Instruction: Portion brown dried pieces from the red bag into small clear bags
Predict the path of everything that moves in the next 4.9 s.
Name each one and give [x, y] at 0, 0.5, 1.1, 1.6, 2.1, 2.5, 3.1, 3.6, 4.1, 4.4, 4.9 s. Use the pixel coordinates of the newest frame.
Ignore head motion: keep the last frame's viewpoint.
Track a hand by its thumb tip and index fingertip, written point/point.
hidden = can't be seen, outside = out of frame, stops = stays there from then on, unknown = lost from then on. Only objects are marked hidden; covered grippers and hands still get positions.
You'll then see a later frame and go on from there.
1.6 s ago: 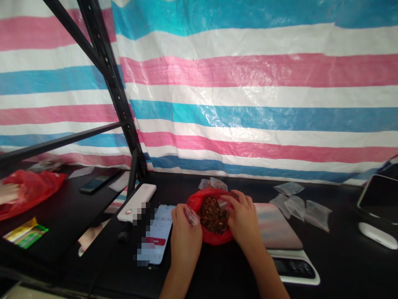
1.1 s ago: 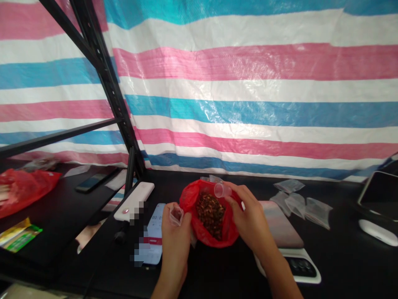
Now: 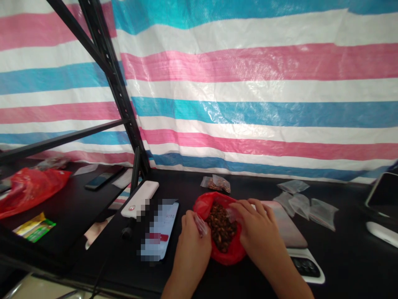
red plastic bag of brown dried pieces: [221, 228] [219, 227] [216, 226] [213, 225] stops
small clear plastic scoop cup: [233, 214] [224, 220] [221, 215] [215, 213] [203, 209] [222, 208] [212, 211] [215, 205] [204, 213] [204, 210] [214, 212]
small clear zip bag: [200, 224] [200, 222] [200, 220] [211, 219] [199, 219] [188, 225] [188, 218] [195, 217] [200, 220] [197, 218] [192, 218]
left hand: [202, 221]/[202, 224] [207, 219]/[203, 217] [198, 213]/[202, 212] [212, 217]/[215, 211] [205, 214]/[205, 216] [195, 212]/[195, 222] [198, 204]/[199, 218] [202, 207]/[200, 210] [205, 216]/[205, 212] [202, 215]/[203, 212] [200, 212]/[194, 210]
right hand: [245, 220]/[227, 207] [231, 224]/[218, 214] [228, 216]/[218, 205] [228, 220]/[209, 207] [216, 213]/[200, 204] [231, 208]/[217, 201] [219, 214]/[209, 206] [223, 211]/[215, 201] [215, 215]/[198, 211] [214, 212]/[203, 204] [219, 214]/[213, 203]

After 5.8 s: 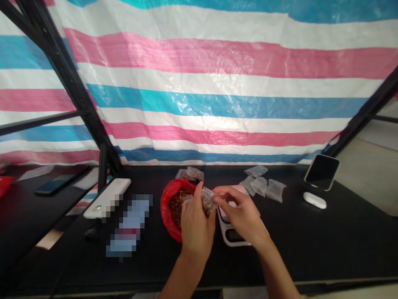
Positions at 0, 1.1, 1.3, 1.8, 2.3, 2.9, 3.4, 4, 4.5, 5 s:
small clear zip bag: [208, 199] [235, 203] [235, 203] [235, 203] [230, 195] [152, 210] [162, 208] [165, 205] [170, 206] [167, 206]
left hand: [212, 203]/[202, 183] [202, 208]/[210, 206] [204, 207]/[212, 208] [203, 208]/[211, 209] [216, 213]/[215, 199] [160, 210]/[155, 200] [169, 207]/[170, 202] [171, 202]/[168, 198] [178, 202]/[175, 200] [175, 201]/[173, 200]
right hand: [216, 194]/[215, 188] [264, 186]/[257, 184] [264, 187]/[258, 186] [254, 195]/[251, 194] [243, 192]/[239, 195] [191, 202]/[185, 200] [191, 202]/[183, 199] [193, 198]/[188, 191] [187, 198]/[178, 195] [185, 199]/[177, 195]

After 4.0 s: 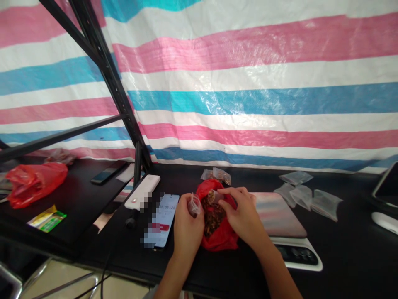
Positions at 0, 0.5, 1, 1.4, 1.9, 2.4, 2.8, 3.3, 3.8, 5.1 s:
small clear plastic scoop cup: [215, 197] [208, 199] [208, 198] [209, 198] [211, 197] [216, 196] [215, 206] [211, 205] stops
small clear zip bag: [194, 206] [200, 207] [196, 207] [198, 207] [199, 207] [191, 205] [199, 210] [268, 212] [277, 214] [276, 208]
left hand: [199, 203]/[196, 199] [206, 203]/[204, 202] [203, 202]/[201, 202] [203, 204]/[201, 202] [204, 203]/[203, 202] [196, 198]/[194, 198] [204, 207]/[199, 199] [245, 222]/[234, 199] [241, 230]/[246, 221] [243, 222]/[244, 210]
right hand: [222, 201]/[216, 193] [217, 201]/[207, 198] [214, 202]/[207, 197] [214, 203]/[208, 198] [217, 204]/[210, 197] [219, 201]/[216, 193] [214, 218]/[208, 221] [280, 198]/[276, 194] [315, 200]/[305, 194] [289, 200]/[284, 200]

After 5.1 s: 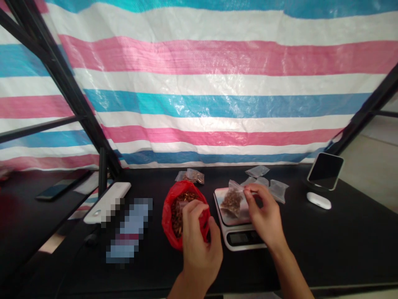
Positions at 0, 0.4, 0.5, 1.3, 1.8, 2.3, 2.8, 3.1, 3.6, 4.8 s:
small clear zip bag: [233, 200] [194, 205] [189, 207] [191, 208] [235, 201] [236, 200] [236, 200] [235, 201] [198, 215] [189, 215]
left hand: [207, 217]/[207, 205] [203, 209]/[199, 201] [199, 210]/[197, 204] [200, 219]/[191, 196] [203, 219]/[198, 200] [204, 222]/[208, 208] [204, 221]/[211, 211] [205, 221]/[211, 212] [198, 205]/[200, 202] [186, 204]/[188, 201]
right hand: [246, 191]/[243, 192] [207, 198]/[204, 188] [198, 202]/[193, 200] [205, 199]/[203, 199] [253, 191]/[251, 189] [262, 191]/[257, 190] [256, 190]/[252, 189] [248, 191]/[249, 192] [206, 202]/[208, 190] [193, 199]/[201, 185]

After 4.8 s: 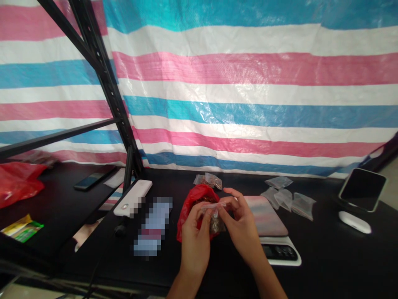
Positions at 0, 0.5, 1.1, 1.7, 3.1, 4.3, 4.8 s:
red plastic bag of brown dried pieces: [198, 210] [198, 210] [198, 210] [198, 210] [198, 210] [198, 210] [205, 216]
small clear zip bag: [216, 218] [218, 217] [219, 223] [217, 222] [224, 184] stops
small clear zip bag: [284, 199] [284, 199] [284, 199] [284, 199] [283, 198] [215, 210] [187, 209]
left hand: [212, 207]/[212, 205] [213, 207]/[214, 205] [212, 210]/[215, 219] [205, 214]/[210, 218] [222, 238]/[229, 249] [220, 214]/[209, 191] [195, 203]/[180, 191]
right hand: [219, 204]/[225, 191] [219, 203]/[224, 189] [216, 210]/[224, 188] [218, 207]/[230, 187] [274, 193]/[274, 191] [216, 208]/[209, 200] [212, 214]/[196, 207]

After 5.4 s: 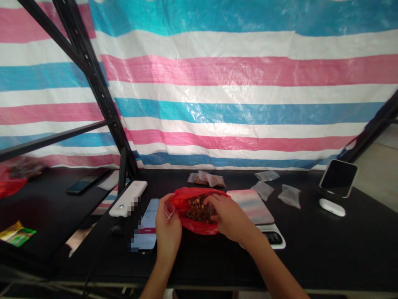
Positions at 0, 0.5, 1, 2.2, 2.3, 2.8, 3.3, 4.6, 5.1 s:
red plastic bag of brown dried pieces: [198, 210] [195, 212] [195, 210] [191, 207] [191, 207] [191, 207] [191, 207] [191, 204] [198, 200]
small clear plastic scoop cup: [210, 209] [196, 208] [194, 203] [199, 204] [198, 200] [199, 204] [197, 199] [203, 200] [210, 204]
small clear zip bag: [169, 209] [174, 213] [174, 210] [194, 208] [192, 206] [196, 208] [192, 206] [192, 224] [189, 212]
left hand: [178, 206]/[175, 194] [181, 216]/[178, 199] [182, 208]/[177, 195] [196, 205]/[189, 190] [195, 205]/[190, 195] [202, 204]/[197, 201] [197, 207]/[195, 200] [200, 221]/[193, 221] [197, 215]/[194, 215]
right hand: [217, 218]/[205, 207] [202, 213]/[191, 204] [195, 206]/[187, 191] [202, 206]/[190, 193] [203, 208]/[192, 190] [208, 209]/[189, 197] [194, 206]/[187, 188] [208, 202]/[197, 193] [222, 211]/[206, 204]

